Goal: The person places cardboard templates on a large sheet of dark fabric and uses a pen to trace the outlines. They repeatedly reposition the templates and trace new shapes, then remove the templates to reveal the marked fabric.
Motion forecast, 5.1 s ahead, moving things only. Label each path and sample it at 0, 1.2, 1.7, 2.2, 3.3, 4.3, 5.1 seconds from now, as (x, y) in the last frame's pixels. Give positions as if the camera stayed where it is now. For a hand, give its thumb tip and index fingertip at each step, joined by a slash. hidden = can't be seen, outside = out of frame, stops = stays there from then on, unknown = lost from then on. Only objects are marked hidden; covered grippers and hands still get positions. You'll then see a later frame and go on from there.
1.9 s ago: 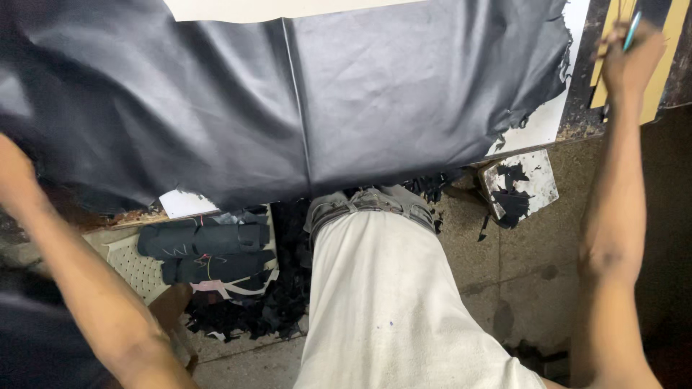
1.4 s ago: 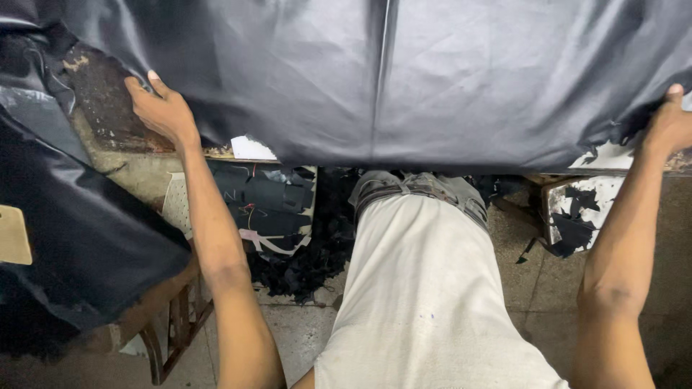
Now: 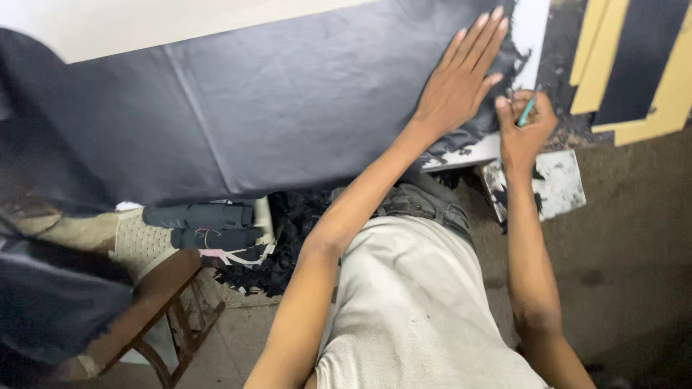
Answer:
large dark leather sheet: (259, 113) (321, 99) (358, 87) (366, 83) stops
teal pen-like cutter: (527, 111) hidden hidden hidden outside hidden outside
right hand: (502, 97)/(515, 100) (485, 32)/(484, 42) (547, 30)/(543, 40) (604, 6)/(595, 18) outside outside outside

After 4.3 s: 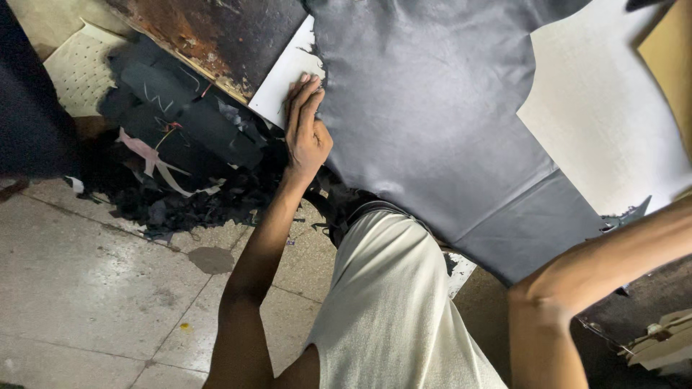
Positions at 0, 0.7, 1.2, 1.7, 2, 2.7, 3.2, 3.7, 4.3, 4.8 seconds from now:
large dark leather sheet: (443, 140) (439, 151) (414, 168) (387, 186) stops
teal pen-like cutter: hidden (626, 216) (528, 286) (430, 211) (476, 232) (487, 269) (489, 265) stops
long tan cardboard template: (670, 70) (639, 126) (560, 213) (462, 147) (468, 141) (451, 148) (454, 152) (452, 147) (458, 151) (448, 150)
left hand: (306, 115)/(319, 87) (456, 66)/(472, 29) unknown
right hand: outside outside/(670, 207) (563, 279)/(558, 271) (443, 184)/(432, 189) (491, 207)/(467, 205) (482, 249)/(496, 247) stops

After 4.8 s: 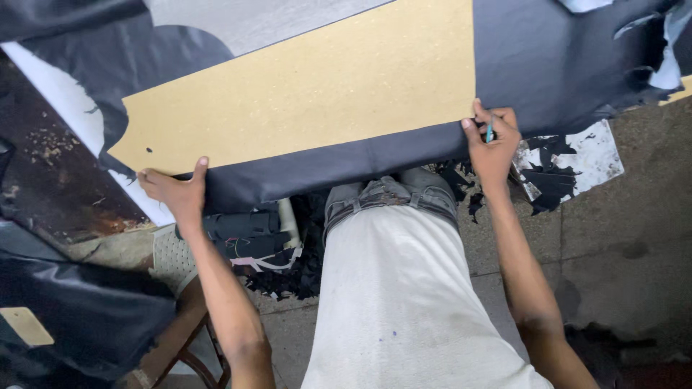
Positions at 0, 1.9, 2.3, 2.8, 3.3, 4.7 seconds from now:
large dark leather sheet: (346, 162) (382, 155) (276, 174) stops
teal pen-like cutter: (490, 132) outside (330, 96) (338, 82) hidden (163, 153)
long tan cardboard template: (308, 97) (283, 88) (256, 103) (278, 96) (265, 87) (185, 132)
left hand: (207, 160)/(138, 169) (216, 146)/(136, 140) (229, 142)/(151, 144) (164, 189)/(148, 181) (308, 192)/(264, 181) (239, 112)/(189, 112)
right hand: (465, 124)/(475, 103) outside (320, 120)/(318, 85) (335, 122)/(321, 54) (331, 123)/(327, 59) (159, 130)/(152, 150)

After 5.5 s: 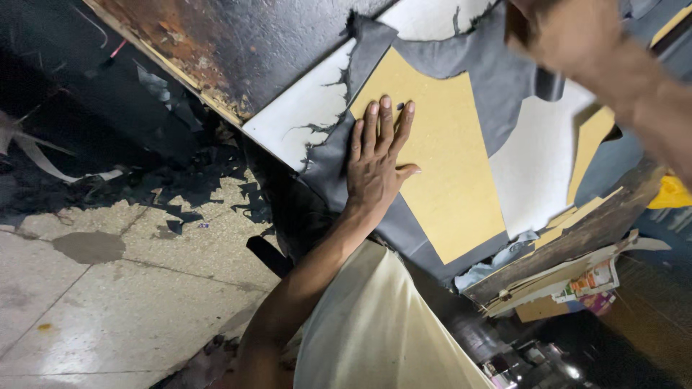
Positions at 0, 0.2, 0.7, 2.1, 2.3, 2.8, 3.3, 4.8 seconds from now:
teal pen-like cutter: (405, 70) (419, 65) (397, 68) (454, 86) (471, 153) (490, 226) hidden (409, 264)
left hand: (418, 170)/(409, 106) (418, 170)/(408, 108) (413, 176)/(394, 123) (402, 170)/(388, 100) (392, 169)/(370, 90) unknown
right hand: (474, 25)/(469, 14) (434, 69)/(435, 52) (404, 98)/(410, 58) (456, 106)/(463, 85) (467, 156)/(476, 139) (486, 235)/(494, 226) (502, 239)/(503, 240) (411, 263)/(414, 257)

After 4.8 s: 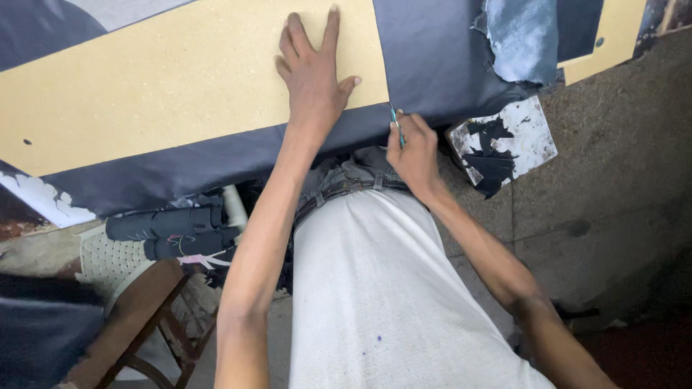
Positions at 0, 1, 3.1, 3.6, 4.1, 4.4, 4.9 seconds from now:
teal pen-like cutter: (398, 129) (209, 164) (414, 93) (434, 64) (453, 38) (432, 37) (478, 36)
long tan cardboard template: (184, 86) (184, 86) (224, 94) outside outside outside outside
cut dark leather panel: hidden hidden hidden hidden hidden (251, 53) (238, 67)
left hand: (360, 86)/(338, 21) (37, 262)/(29, 247) (20, 157)/(6, 153) outside outside (65, 311)/(69, 312) (88, 160)/(79, 140)
right hand: (398, 124)/(397, 114) (220, 166)/(205, 158) (417, 95)/(407, 82) unknown

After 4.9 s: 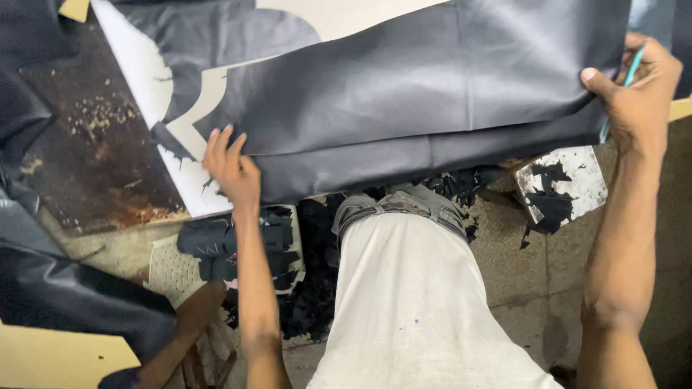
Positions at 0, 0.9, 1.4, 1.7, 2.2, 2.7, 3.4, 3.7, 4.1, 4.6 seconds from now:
teal pen-like cutter: (633, 69) (551, 132) (438, 109) (457, 92) (390, 182) (536, 77) (528, 129) (587, 196) (575, 103) (571, 101)
cut dark leather panel: (422, 81) (400, 129) (398, 125) (398, 125) (355, 240) (366, 137) (373, 142) (388, 200) (410, 109) (405, 108)
left hand: (238, 154)/(243, 134) outside unknown
right hand: (581, 79)/(600, 53) (522, 126)/(529, 127) (429, 120)/(429, 81) (435, 114)/(458, 49) (388, 188)/(385, 170) (509, 113)/(526, 96) (516, 126)/(527, 142) (596, 159)/(597, 174) (535, 108)/(572, 96) (541, 107)/(575, 98)

